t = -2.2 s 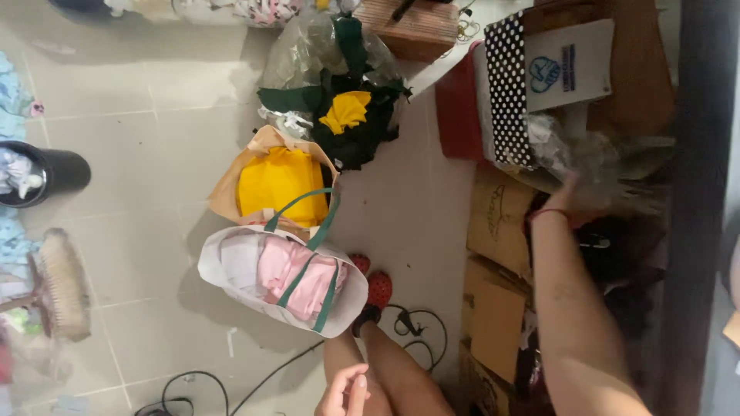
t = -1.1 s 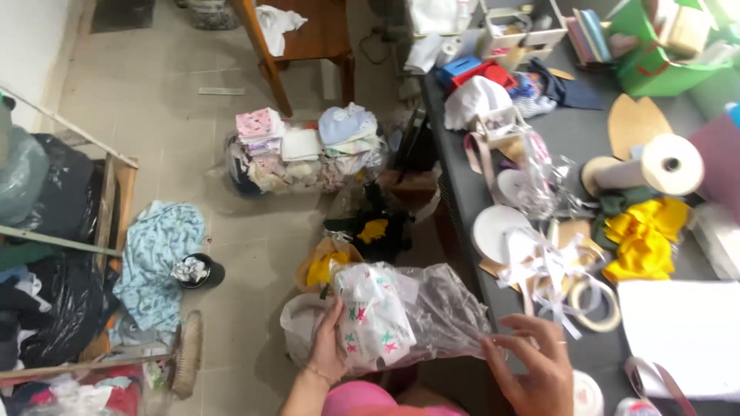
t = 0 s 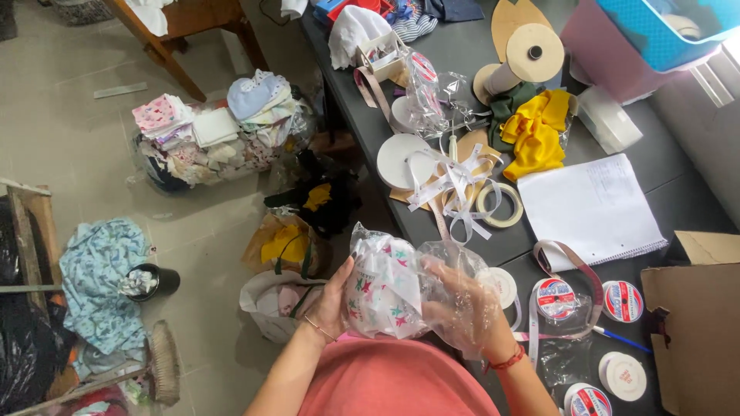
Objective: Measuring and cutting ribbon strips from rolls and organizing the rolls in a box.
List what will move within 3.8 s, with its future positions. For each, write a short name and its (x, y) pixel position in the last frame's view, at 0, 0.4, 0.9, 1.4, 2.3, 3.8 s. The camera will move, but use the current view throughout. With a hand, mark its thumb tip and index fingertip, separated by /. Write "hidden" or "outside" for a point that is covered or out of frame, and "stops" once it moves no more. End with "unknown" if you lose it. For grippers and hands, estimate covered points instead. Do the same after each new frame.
clear plastic bag of printed ribbon: (414, 289) (414, 290) (413, 284) (406, 281) (578, 368) (578, 355)
left hand: (351, 259)/(387, 261) (359, 261)/(387, 263) (342, 255)/(378, 258) (351, 248)/(384, 254) (568, 337)/(585, 304) (551, 345)/(539, 347)
right hand: (424, 309)/(425, 268) (426, 291)/(413, 272) (500, 287)/(497, 287) (576, 246)/(563, 237) outside outside

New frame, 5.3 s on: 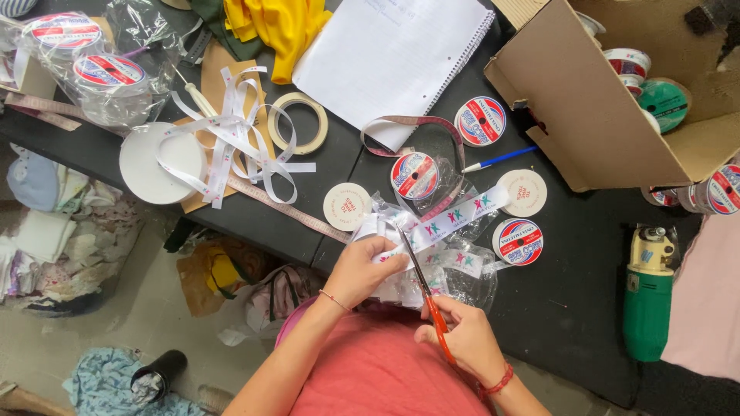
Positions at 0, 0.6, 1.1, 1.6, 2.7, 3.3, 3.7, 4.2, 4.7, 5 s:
clear plastic bag of printed ribbon: (428, 263) (428, 263) (428, 263) (428, 263) (644, 285) (613, 260) stops
orange-handled scissors: (428, 300) (426, 292) (554, 310) (543, 295) stops
short piece of wide printed ribbon: (460, 215) (460, 215) (460, 215) (460, 215) (460, 215) (460, 215) (489, 213) (319, 204) (46, 232) (117, 248)
small clear plastic wrapper: (445, 188) (445, 188) (445, 188) (445, 188) (452, 202) (422, 221) (373, 256) (284, 253) (218, 244) (177, 239)
left hand: (404, 255)/(400, 264) (401, 252)/(397, 265) (438, 286)/(426, 287) (505, 315)/(535, 306) (454, 195)/(437, 162) (421, 211)/(406, 208) (348, 231)/(371, 239) (253, 265)/(276, 230) (186, 254)/(198, 228) (173, 275)/(194, 243)
right hand: (411, 332)/(426, 325) (408, 319)/(421, 310) (535, 340)/(546, 324) (550, 327)/(563, 320) (707, 342)/(705, 307) (500, 270)/(504, 264) (471, 238)/(479, 237) (376, 228)/(388, 210) (205, 257)/(194, 263) (249, 273)/(250, 278)

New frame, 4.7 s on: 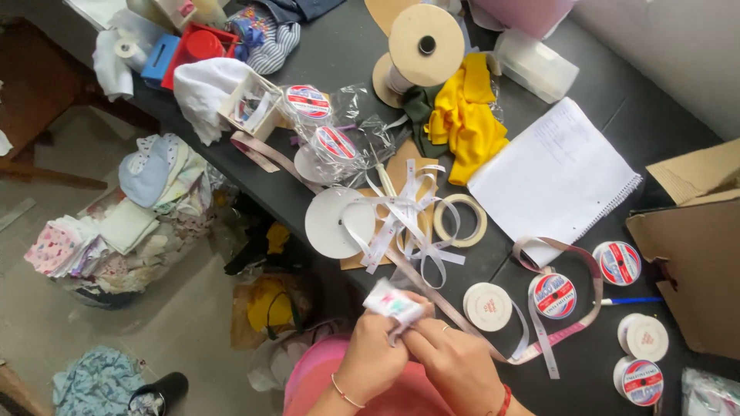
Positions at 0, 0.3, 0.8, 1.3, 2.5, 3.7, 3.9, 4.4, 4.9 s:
short piece of wide printed ribbon: (393, 304) (408, 321) (360, 335) (350, 320) hidden hidden hidden hidden hidden
small clear plastic wrapper: (427, 321) (397, 308) (348, 286) (350, 283) hidden hidden hidden hidden hidden
bunch of white ribbon strips: (407, 220) (407, 220) (403, 212) (410, 227) (417, 285) (413, 299) (395, 300) (393, 326) (423, 366)
left hand: (408, 327)/(430, 308) (386, 341)/(416, 318) (313, 351)/(356, 309) (309, 319)/(337, 288) (397, 288)/(424, 275) (407, 307)/(430, 279) (394, 316)/(429, 290) (383, 335)/(418, 308) (413, 405)/(455, 371)
right hand: (418, 332)/(408, 335) (411, 346)/(408, 351) (427, 236)/(371, 209) (417, 225)/(406, 219) (411, 299)/(402, 291) (419, 314)/(407, 304) (430, 347)/(403, 325) (418, 355)/(408, 356) outside

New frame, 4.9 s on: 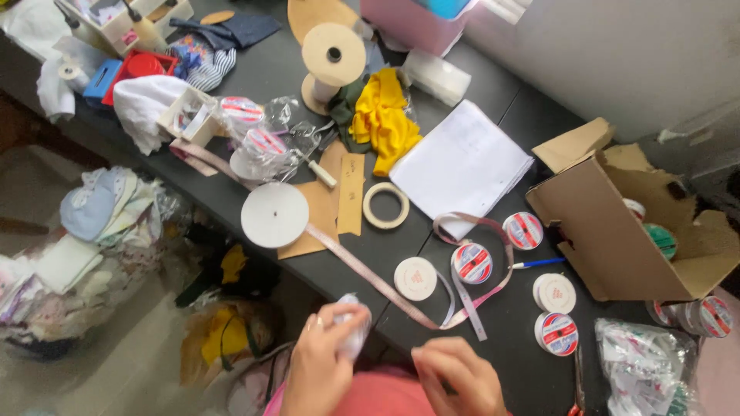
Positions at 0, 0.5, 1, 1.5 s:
bunch of white ribbon strips: (350, 324) outside outside outside
left hand: (335, 349)/(369, 312) outside outside outside
right hand: (421, 357)/(420, 352) outside outside outside

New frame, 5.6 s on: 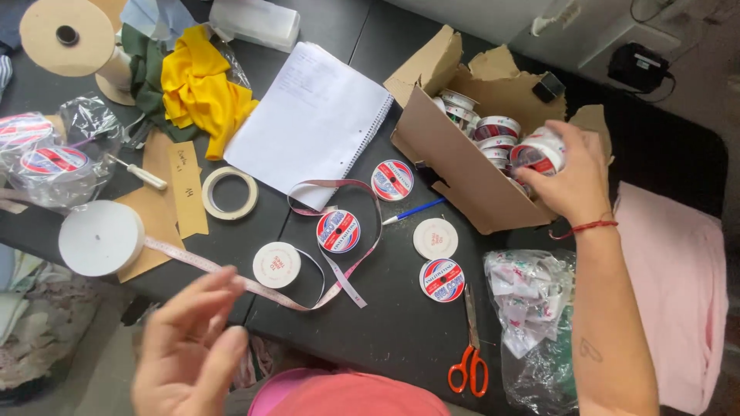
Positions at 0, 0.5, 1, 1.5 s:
stack of ribbon rolls with red and blue labels: (538, 154) (531, 168) stops
left hand: (254, 334)/(242, 304) (272, 292)/(242, 271) (280, 280)/(260, 260) (280, 280)/(259, 258)
right hand: (523, 174)/(548, 125) (562, 197)/(559, 181) (418, 304)/(413, 294) (416, 307)/(420, 269)

